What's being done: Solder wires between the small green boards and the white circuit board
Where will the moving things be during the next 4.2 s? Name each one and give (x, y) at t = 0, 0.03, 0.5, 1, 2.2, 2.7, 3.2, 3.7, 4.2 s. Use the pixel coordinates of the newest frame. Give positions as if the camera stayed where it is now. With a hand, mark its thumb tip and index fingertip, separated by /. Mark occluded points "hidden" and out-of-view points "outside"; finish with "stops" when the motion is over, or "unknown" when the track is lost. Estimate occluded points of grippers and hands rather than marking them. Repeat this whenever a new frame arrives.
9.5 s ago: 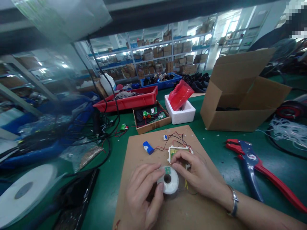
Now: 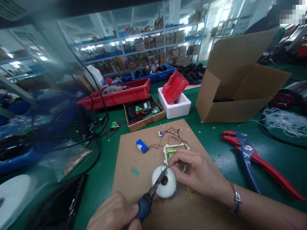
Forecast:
right hand: (173, 166)/(171, 170) (173, 166)/(171, 170) (172, 168)/(172, 173) (172, 168)/(172, 172) (178, 153)/(173, 153) (169, 159)/(172, 157) (171, 161)/(170, 163) (170, 166)/(171, 169) (172, 168)/(170, 171)

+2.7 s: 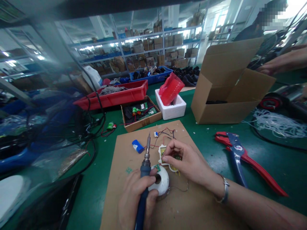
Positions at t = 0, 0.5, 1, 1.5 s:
right hand: (163, 159)/(166, 157) (165, 160)/(163, 163) (163, 165)/(164, 168) (166, 167)/(163, 170)

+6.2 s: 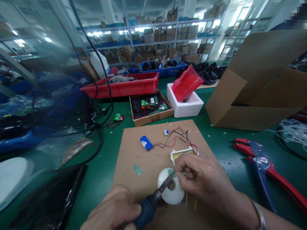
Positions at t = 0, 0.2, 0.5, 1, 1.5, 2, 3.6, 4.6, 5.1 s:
blue-handled soldering iron: hidden hidden hidden (149, 174) (163, 177) (162, 178) hidden hidden hidden
right hand: (184, 171)/(181, 177) (184, 170)/(180, 177) (185, 171)/(181, 176) (182, 171)/(180, 175) (181, 170)/(180, 168) (204, 187)/(199, 186) (210, 189)/(218, 195) unknown

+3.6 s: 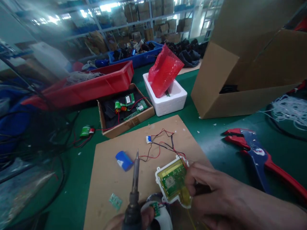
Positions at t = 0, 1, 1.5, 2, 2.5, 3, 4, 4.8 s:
blue-handled soldering iron: hidden hidden hidden hidden (167, 224) (150, 219) (124, 173) (92, 220)
white solder wire spool: hidden hidden hidden hidden outside outside (154, 226) (154, 226)
white-framed circuit board: (174, 181) (175, 181) (176, 180) (184, 187) (175, 183) (177, 185) (169, 175) (166, 172)
small green board: hidden hidden hidden (163, 180) (172, 169) (179, 161) hidden (201, 210)

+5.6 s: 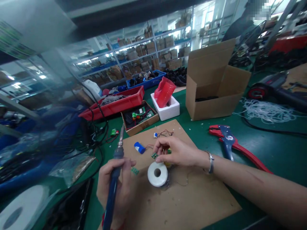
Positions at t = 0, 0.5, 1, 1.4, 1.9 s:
blue-handled soldering iron: (116, 169) (141, 171) (144, 172) (144, 171) (142, 170)
small green board: (154, 156) (155, 164) stops
left hand: (129, 162)/(124, 161) (151, 166)/(148, 163) (154, 168)/(152, 163) (154, 166)/(150, 161) (154, 166)/(150, 161)
right hand: (155, 162)/(154, 154) (160, 167)/(157, 166) (164, 162)/(162, 161) (175, 164)/(167, 161) (161, 161)/(160, 163)

